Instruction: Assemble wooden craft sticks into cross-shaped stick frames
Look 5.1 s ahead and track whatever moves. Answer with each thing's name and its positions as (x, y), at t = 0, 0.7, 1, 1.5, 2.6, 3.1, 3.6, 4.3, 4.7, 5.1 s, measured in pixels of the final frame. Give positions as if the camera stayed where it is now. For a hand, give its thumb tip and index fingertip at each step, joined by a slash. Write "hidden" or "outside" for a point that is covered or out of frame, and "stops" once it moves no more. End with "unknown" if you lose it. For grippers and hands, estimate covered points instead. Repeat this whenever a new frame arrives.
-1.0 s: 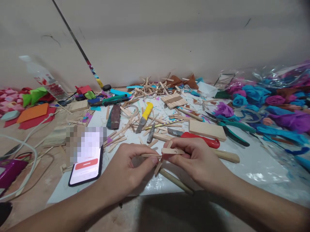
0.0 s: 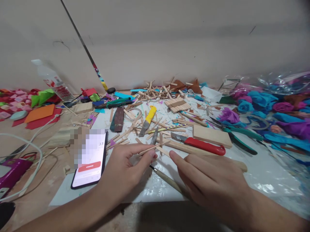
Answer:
thin wooden skewer with crosswise craft stick: (156, 146) (158, 146) (161, 150) (160, 150) (163, 155) (165, 160) stops
flat wooden craft stick: (161, 142) (161, 140) (166, 147) (165, 145) (169, 148) (170, 153) (171, 152) (170, 156) (172, 155) (173, 157)
left hand: (154, 152)/(160, 158) (153, 152)/(158, 157) (157, 157)/(162, 160) (153, 154)/(159, 159) (158, 156)/(161, 149) (158, 161)/(164, 148) (160, 158)/(161, 141) (156, 160)/(161, 150) stops
right hand: (185, 166)/(169, 157) (170, 167)/(172, 165) (174, 171)/(168, 176) (180, 167)/(175, 158) (165, 158)/(167, 163) (168, 157)/(168, 166) (168, 156)/(168, 164) (167, 159)/(167, 166) (169, 156)/(173, 166) (169, 157)/(170, 164)

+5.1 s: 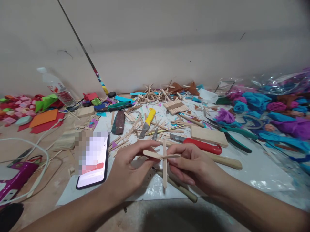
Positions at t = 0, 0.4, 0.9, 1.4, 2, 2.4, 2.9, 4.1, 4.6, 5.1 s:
thin wooden skewer with crosswise craft stick: (164, 159) (165, 162) (166, 158) (163, 156) (164, 160) (164, 162) (170, 174) (162, 143) (158, 140) (155, 143)
flat wooden craft stick: (171, 156) (172, 158) (172, 152) (167, 149) (167, 151) (173, 158) (183, 179) (166, 148) (162, 141) (160, 139)
left hand: (155, 158)/(161, 147) (155, 161)/(159, 149) (157, 159)/(162, 159) (157, 156)/(161, 157) (158, 160)/(165, 163) (155, 157)/(163, 161) (164, 171)/(171, 180) (154, 146)/(155, 144) (152, 146)/(154, 142) (151, 147)/(154, 142)
right hand: (167, 156)/(168, 163) (168, 159)/(169, 166) (168, 153)/(169, 163) (159, 169)/(161, 162) (159, 171)/(161, 150) (165, 174)/(158, 152) (166, 160)/(169, 166) (196, 137)/(196, 136) (194, 158)/(176, 153) (189, 177)/(167, 167)

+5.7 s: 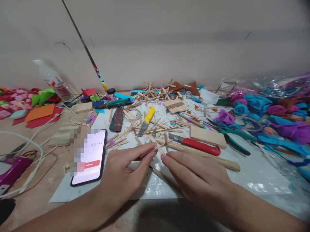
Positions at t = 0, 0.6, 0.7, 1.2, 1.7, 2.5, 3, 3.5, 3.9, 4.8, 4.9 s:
thin wooden skewer with crosswise craft stick: (158, 148) (158, 152) (159, 153) (153, 144) (155, 148) (162, 151) (164, 156) (163, 155) (161, 150) (163, 155) (163, 155)
flat wooden craft stick: (166, 142) (169, 143) (170, 146) (164, 139) (167, 144) (172, 147) (175, 151) (177, 156) (174, 147) (172, 150) (172, 149)
left hand: (151, 154)/(156, 147) (152, 159)/(159, 155) (152, 159)/(158, 155) (150, 146)/(153, 144) (151, 150)/(153, 149) (157, 159)/(161, 157) (158, 162)/(163, 164) (156, 158)/(162, 158) (153, 153)/(159, 153) (156, 159)/(162, 160) (155, 158)/(162, 159)
right hand: (177, 166)/(163, 159) (173, 165)/(161, 163) (173, 167)/(160, 164) (167, 148)/(166, 137) (160, 159)/(171, 178) (167, 157)/(166, 175) (168, 161)/(169, 177) (167, 161)/(163, 176) (166, 155)/(162, 171) (162, 161)/(159, 165) (162, 162)/(159, 165)

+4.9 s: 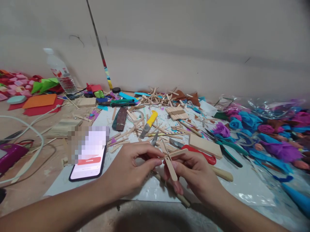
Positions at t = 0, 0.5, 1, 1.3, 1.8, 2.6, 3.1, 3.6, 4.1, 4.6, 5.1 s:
thin wooden skewer with crosswise craft stick: (168, 159) (166, 160) (166, 158) (162, 155) (161, 153) (163, 153) (162, 152) (161, 149) (163, 156) (163, 158) (165, 159)
flat wooden craft stick: (177, 153) (178, 162) (176, 156) (173, 157) (174, 152) (168, 148) (164, 145) (162, 142) (173, 156) (173, 156) (176, 155)
left hand: (159, 160)/(166, 162) (157, 157)/(165, 164) (159, 158)/(166, 161) (153, 154)/(160, 159) (152, 154)/(158, 158) (154, 157)/(161, 159) (156, 155)/(160, 156) (156, 152)/(157, 153) (160, 156)/(161, 157) (159, 159)/(162, 162) (161, 159)/(164, 161)
right hand: (168, 165)/(162, 167) (166, 166)/(165, 171) (165, 163)/(160, 167) (165, 162)/(161, 156) (172, 153)/(171, 155) (161, 164)/(160, 186) (166, 160)/(165, 180) (171, 155)/(169, 173) (164, 159)/(159, 164) (166, 162)/(164, 177) (168, 161)/(165, 176)

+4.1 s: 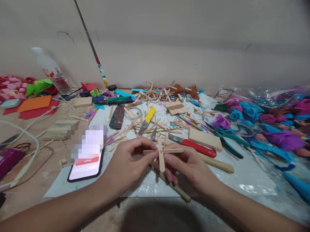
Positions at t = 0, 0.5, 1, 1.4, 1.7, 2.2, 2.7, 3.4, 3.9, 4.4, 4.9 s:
thin wooden skewer with crosswise craft stick: (161, 152) (161, 154) (163, 154) (157, 147) (158, 147) (161, 152) (160, 151) (160, 147) (162, 152) (161, 156) (161, 156)
flat wooden craft stick: (171, 151) (171, 151) (174, 150) (176, 143) (177, 127) hidden hidden hidden hidden hidden hidden
left hand: (158, 152)/(159, 153) (157, 155)/(160, 158) (159, 155)/(162, 157) (155, 147)/(156, 151) (152, 149)/(155, 152) (151, 153)/(157, 156) (153, 155)/(158, 156) (151, 151)/(158, 153) (153, 157)/(159, 156) (154, 159)/(159, 160) (156, 159)/(159, 162)
right hand: (162, 155)/(157, 160) (163, 158)/(163, 173) (166, 157)/(163, 172) (178, 150)/(177, 162) (171, 142)/(172, 136) (159, 167)/(157, 183) (158, 161)/(160, 180) (166, 149)/(159, 168) (156, 169)/(170, 183) (154, 169)/(170, 192) (161, 160)/(171, 187)

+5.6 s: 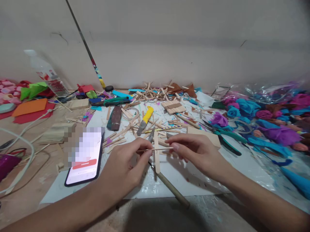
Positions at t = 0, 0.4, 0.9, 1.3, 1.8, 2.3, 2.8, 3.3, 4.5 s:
left hand: (148, 151)/(154, 153) (150, 155)/(156, 155) (150, 157)/(155, 159) (150, 157)/(159, 147) (144, 154)/(155, 147) (144, 153)/(157, 148) (147, 153)/(158, 148) (146, 152)/(157, 147) (145, 151)/(153, 146)
right hand: (170, 145)/(166, 146) (158, 159)/(159, 175) (155, 167)/(166, 185) (153, 171)/(165, 191) (174, 141)/(184, 165) (170, 154)/(170, 160) (173, 148)/(174, 153) (172, 146)/(172, 143) (170, 149)/(168, 147)

